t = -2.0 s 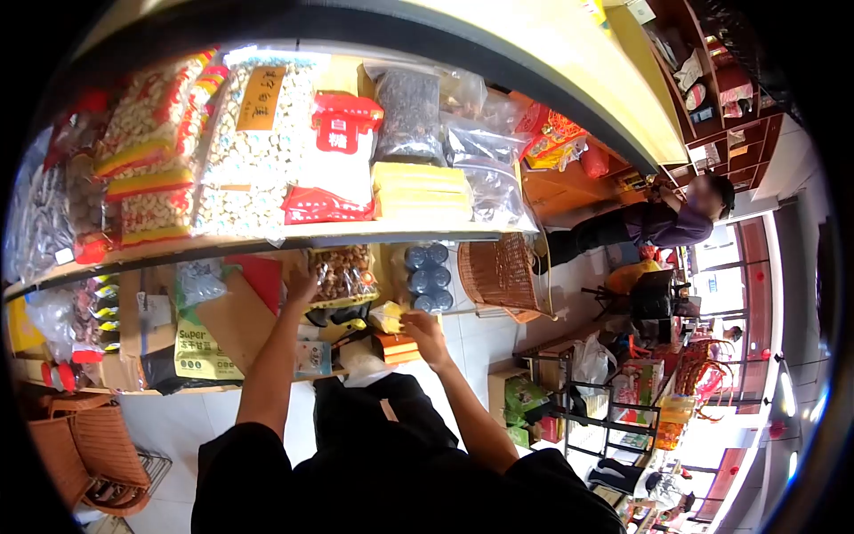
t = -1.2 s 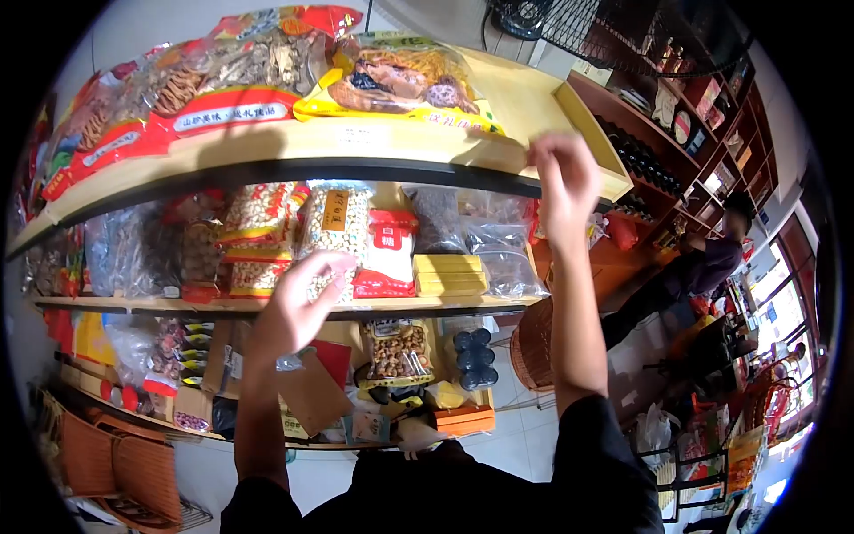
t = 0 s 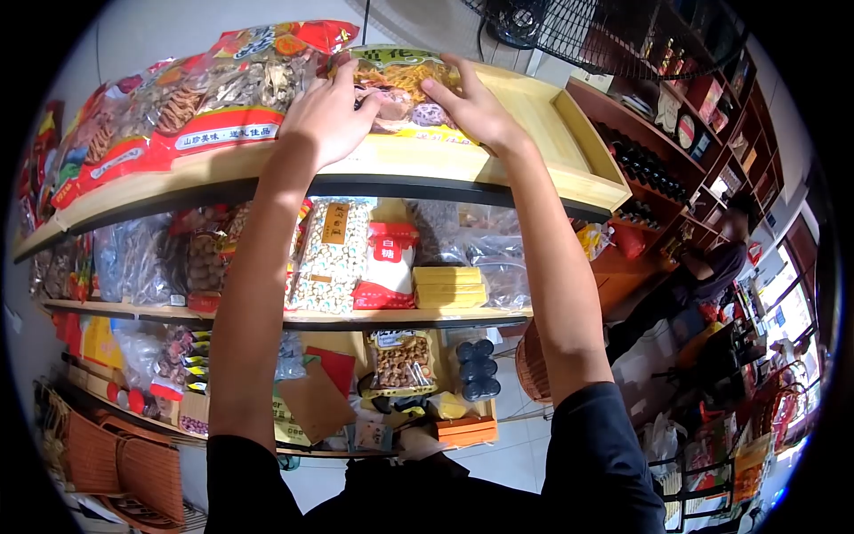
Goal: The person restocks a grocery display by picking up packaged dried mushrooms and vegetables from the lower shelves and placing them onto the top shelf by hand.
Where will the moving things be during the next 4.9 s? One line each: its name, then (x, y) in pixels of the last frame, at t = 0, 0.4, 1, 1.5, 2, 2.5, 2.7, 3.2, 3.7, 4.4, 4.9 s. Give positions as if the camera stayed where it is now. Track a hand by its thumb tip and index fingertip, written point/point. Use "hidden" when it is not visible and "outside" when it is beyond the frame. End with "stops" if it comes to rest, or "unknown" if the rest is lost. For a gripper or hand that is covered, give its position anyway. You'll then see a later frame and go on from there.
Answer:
yellow and green bag of dried daylily: (403, 96) (402, 93) (407, 83) (397, 75) (316, 232) (334, 433) (334, 457) (365, 432) (359, 389) (355, 364) (346, 367)
left hand: (374, 89)/(343, 59) (372, 87)/(345, 82) (382, 67)/(370, 77) (355, 67)/(337, 56) (221, 289)/(256, 249) (300, 451)/(311, 437) (298, 465)/(309, 453) (351, 448)/(337, 438) (348, 403)/(335, 396) (343, 361)/(330, 349) (332, 375)/(330, 376)
right hand: (421, 82)/(443, 59) (432, 78)/(468, 85) (445, 65)/(466, 69) (446, 49)/(466, 43) (392, 343)/(435, 244) (375, 458)/(361, 414) (361, 463)/(350, 437) (377, 438)/(377, 423) (379, 400)/(386, 389) (364, 387)/(371, 362) (375, 402)/(371, 392)

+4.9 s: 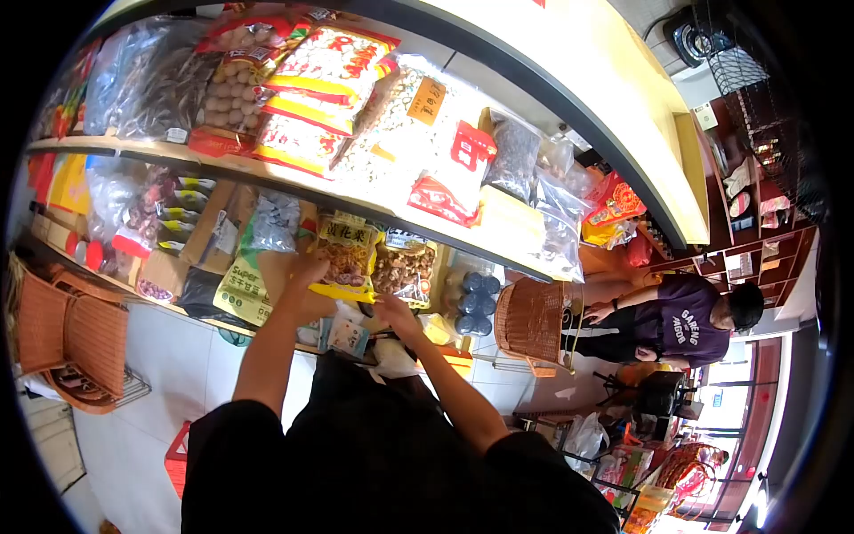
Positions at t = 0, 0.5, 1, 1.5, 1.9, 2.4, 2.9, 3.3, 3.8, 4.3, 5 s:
left hand: (329, 261)/(326, 262) (269, 362)/(271, 359) (313, 407)/(315, 401) (336, 440)/(338, 427) (251, 399)/(252, 379) (82, 191)/(84, 124) unknown
right hand: (376, 309)/(373, 295) (476, 498)/(496, 484) outside unknown

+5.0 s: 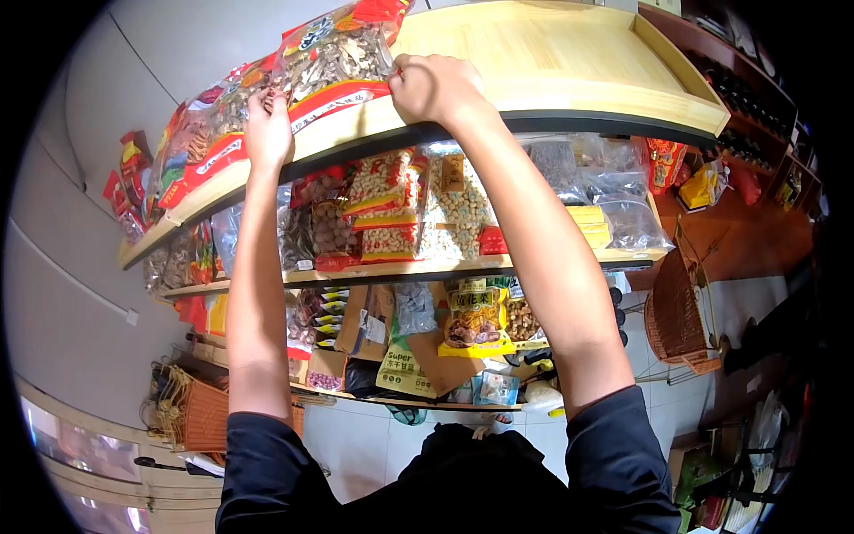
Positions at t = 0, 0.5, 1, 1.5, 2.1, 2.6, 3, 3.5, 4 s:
red bag of dried antler mushrooms: (338, 64) (335, 66) (336, 63) (336, 64) (332, 56) (316, 30) (292, 39) (334, 220) (437, 413)
left hand: (278, 90)/(266, 89) (277, 91)/(267, 91) (277, 91)/(265, 89) (277, 92)/(264, 89) (278, 87)/(273, 73) (253, 63)/(248, 42) (219, 87)/(226, 67) (306, 389)/(310, 396) (403, 525)/(409, 528)
right hand: (405, 75)/(407, 79) (404, 73)/(408, 82) (403, 72)/(409, 83) (400, 73)/(411, 87) (399, 71)/(400, 77) (409, 53)/(403, 49) (410, 59)/(399, 51) (452, 314)/(444, 211) (486, 475)/(481, 432)

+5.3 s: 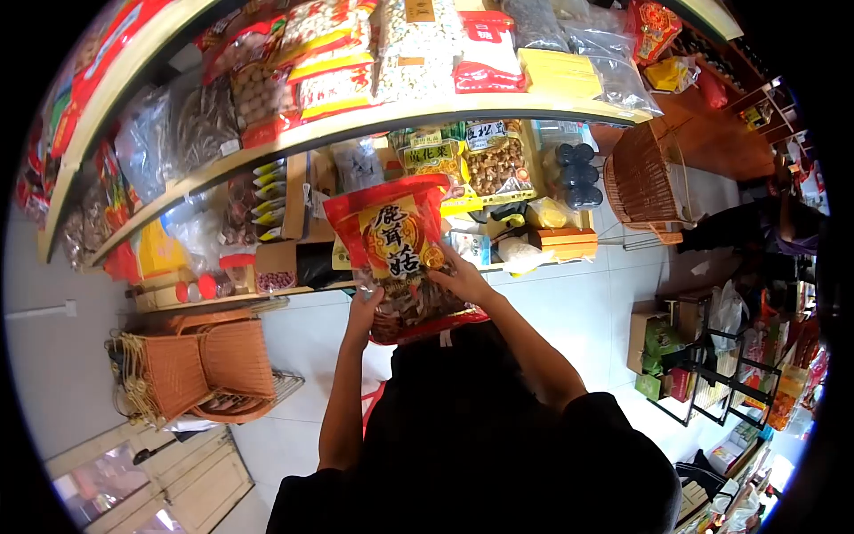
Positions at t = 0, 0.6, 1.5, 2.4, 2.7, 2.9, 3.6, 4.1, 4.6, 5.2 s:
red bag of dried antler mushrooms: (400, 258) (366, 204) (372, 207) (373, 210) (364, 205) stops
left hand: (379, 287)/(377, 277) (350, 219)/(342, 218) (349, 245)/(346, 240) (344, 268)/(338, 255) (339, 268)/(339, 256) (295, 242)/(296, 226) unknown
right hand: (430, 274)/(438, 240) (393, 214)/(400, 189) (404, 234)/(419, 209) (418, 256)/(416, 248) (376, 202)/(373, 194) (298, 154)/(285, 148) unknown

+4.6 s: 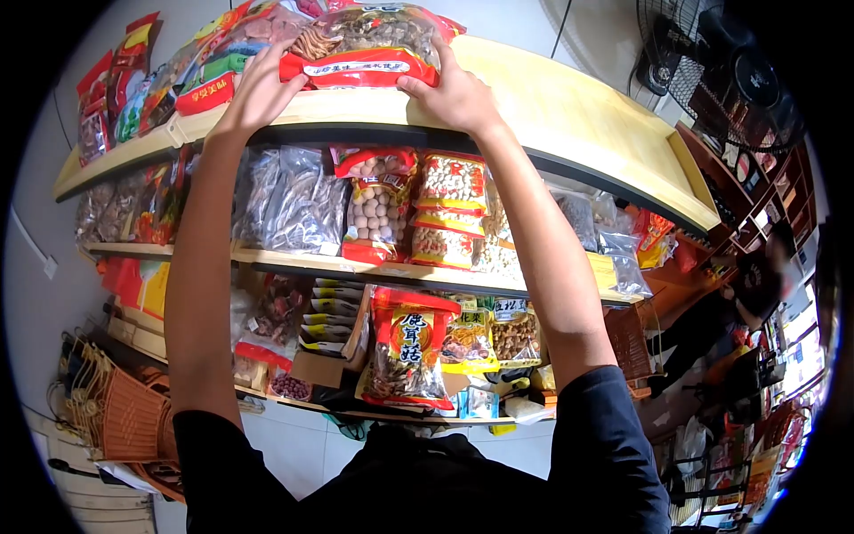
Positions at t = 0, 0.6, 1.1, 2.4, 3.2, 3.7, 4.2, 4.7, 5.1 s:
red bag of dried antler mushrooms: (367, 47) (390, 51) (409, 55) (466, 22) (471, 327) (478, 372) (485, 418) (492, 382) (484, 338)
left hand: (299, 72)/(287, 36) (321, 66)/(304, 41) (321, 22)/(331, 35) outside (422, 403)/(420, 375) (458, 431)/(446, 407) (470, 431)/(462, 417) (476, 403)/(468, 385) (468, 355)/(450, 340)
right hand: (399, 84)/(439, 43) (438, 67)/(452, 36) (486, 59)/(496, 38) (570, 34)/(567, 6) (525, 421)/(545, 357) (519, 425)/(520, 390) (517, 432)/(514, 417) (520, 398)/(521, 384) (506, 352)/(510, 335)

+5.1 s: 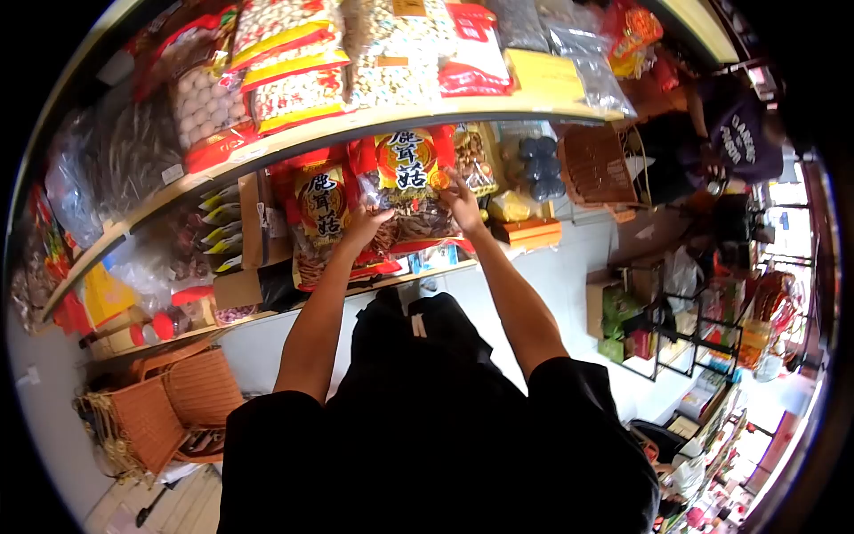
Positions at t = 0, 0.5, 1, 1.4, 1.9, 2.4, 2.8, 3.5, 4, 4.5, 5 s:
left hand: (392, 209)/(369, 192) (370, 242)/(364, 227) (381, 293)/(379, 281) (392, 350)/(396, 331) unknown
right hand: (442, 193)/(443, 170) (448, 210)/(458, 189) (432, 231)/(453, 204) (445, 315)/(445, 300) (400, 347)/(391, 339) (290, 325)/(285, 316) (162, 254)/(145, 252) unknown

